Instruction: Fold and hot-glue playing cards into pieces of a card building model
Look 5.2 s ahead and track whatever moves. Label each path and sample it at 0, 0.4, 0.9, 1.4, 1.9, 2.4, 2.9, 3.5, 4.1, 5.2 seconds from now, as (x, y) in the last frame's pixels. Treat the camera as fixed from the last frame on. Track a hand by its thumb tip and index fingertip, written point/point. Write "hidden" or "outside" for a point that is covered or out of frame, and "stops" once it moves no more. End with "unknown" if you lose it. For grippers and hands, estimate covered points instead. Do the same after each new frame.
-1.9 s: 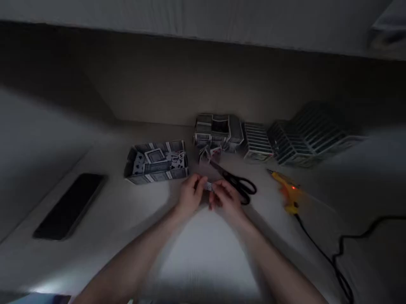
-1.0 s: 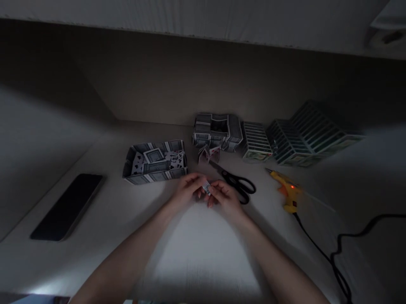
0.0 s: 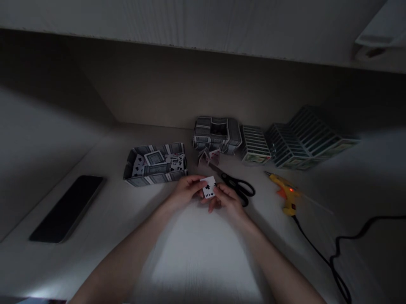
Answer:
small clubs playing card piece: (209, 187) (208, 185) (205, 181) (195, 174) (188, 172) (190, 174) (191, 177) (183, 173) (191, 177) (192, 178)
black-handled scissors: (233, 182) (233, 182) (231, 184) (224, 194) (238, 183) (238, 186) (217, 196) (208, 210) (207, 210) (205, 207)
left hand: (208, 183)/(210, 182) (209, 185)/(206, 189) (203, 178)/(201, 187) (191, 173)/(192, 181) (186, 170)/(187, 179) (185, 174)/(187, 180) (187, 176)/(189, 183) (179, 171)/(185, 175) (188, 176)/(189, 187) (190, 177)/(192, 185)
right hand: (214, 187)/(210, 195) (214, 186)/(211, 194) (240, 191)/(237, 184) (231, 201)/(233, 190) (231, 194)/(239, 175) (243, 211)/(235, 182) (223, 208)/(213, 193) (215, 218)/(206, 212) (213, 221)/(204, 209) (214, 218)/(203, 208)

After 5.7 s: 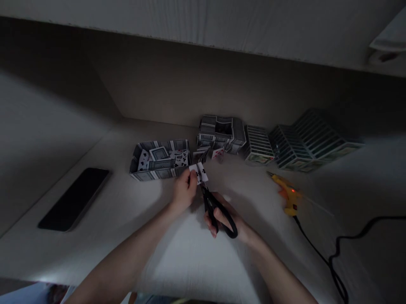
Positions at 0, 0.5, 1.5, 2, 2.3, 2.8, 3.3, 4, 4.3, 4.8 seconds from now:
small clubs playing card piece: (197, 174) (196, 173) (195, 174) (195, 173) (195, 173) (194, 173) (194, 173) (196, 171) (196, 172) (205, 182)
black-handled scissors: (209, 200) (209, 200) (209, 199) (208, 199) (207, 198) (207, 198) (206, 198) (224, 181) (222, 187) (221, 187)
left hand: (195, 172)/(197, 180) (195, 172)/(196, 181) (194, 171)/(196, 180) (194, 170)/(195, 180) (194, 170)/(195, 179) (194, 170)/(195, 179) (194, 171)/(196, 178) (198, 173)/(197, 180) (202, 175)/(198, 178) (206, 180)/(203, 192)
right hand: (216, 210)/(208, 203) (212, 210)/(206, 201) (209, 210)/(203, 199) (207, 211)/(201, 202) (204, 209)/(199, 199) (202, 208)/(198, 199) (201, 208)/(197, 198) (231, 195)/(228, 177) (232, 195)/(225, 179) (219, 193)/(216, 192)

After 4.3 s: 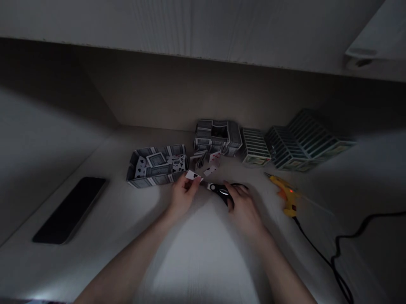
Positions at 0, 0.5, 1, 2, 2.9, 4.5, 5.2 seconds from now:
small clubs playing card piece: (193, 177) (203, 187) (212, 199) hidden (218, 179) (174, 177) hidden
yellow hot glue gun: (287, 195) (287, 195) (287, 195) (287, 195) (287, 195) (296, 175) (250, 183)
left hand: (200, 179)/(196, 183) (204, 185)/(201, 197) (210, 189)/(206, 198) (160, 163)/(162, 160) (213, 179)/(216, 176) (180, 173)/(183, 171) (193, 161)/(198, 157)
right hand: (231, 199)/(223, 183) (217, 197)/(214, 196) (217, 200)/(218, 210) (227, 187)/(227, 201) (222, 188)/(224, 201) (278, 181)/(284, 181) (243, 180)/(238, 182)

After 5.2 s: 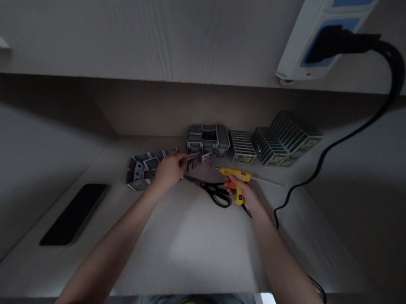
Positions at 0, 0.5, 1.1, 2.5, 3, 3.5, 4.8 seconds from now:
black-handled scissors: (211, 189) (211, 189) (211, 189) (220, 180) (241, 180) (240, 171) (237, 173)
yellow hot glue gun: (237, 178) (238, 176) (238, 176) (238, 177) (261, 176) (254, 174) (226, 186)
folded red face card: (192, 160) (194, 156) (195, 157) (194, 183) (195, 184) (196, 185) (194, 180)
left hand: (186, 162)/(190, 158) (189, 158)/(193, 156) (192, 155)/(191, 154) (189, 181)/(189, 185) (190, 181)/(190, 186) (191, 182)/(192, 186) (188, 179)/(190, 182)
right hand: (230, 176)/(227, 178) (233, 174)/(229, 178) (233, 173)/(229, 177) (232, 176)/(231, 177) (253, 174)/(254, 174) (247, 173)/(245, 174) (216, 190)/(221, 194)

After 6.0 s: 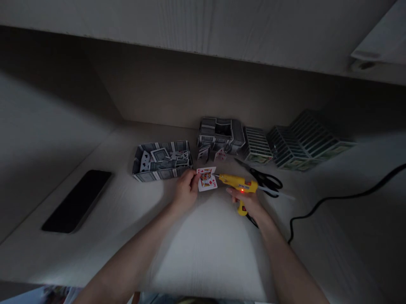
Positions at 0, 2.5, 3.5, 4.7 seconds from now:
yellow hot glue gun: (241, 187) (271, 176) (276, 182) (276, 182)
folded red face card: (207, 179) (210, 181) (216, 174) (211, 186)
left hand: (199, 176)/(200, 180) (202, 178)/(204, 180) (199, 183)/(204, 179) (207, 181)/(209, 183)
right hand: (228, 189)/(233, 197) (268, 173)/(274, 182) unknown

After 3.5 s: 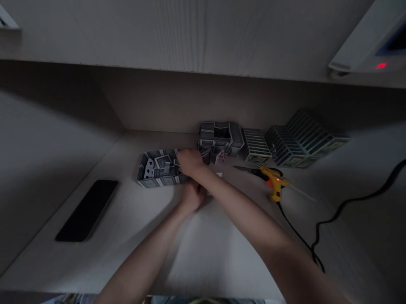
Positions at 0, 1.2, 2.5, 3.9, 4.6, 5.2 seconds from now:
folded red face card: (218, 176) (214, 188) (216, 196) (217, 202) (217, 203) (217, 205)
left hand: (203, 185)/(207, 181) (210, 184)/(212, 185) (210, 192)/(215, 186) (219, 192)/(219, 194) (221, 195)/(219, 197) (221, 196)/(218, 200)

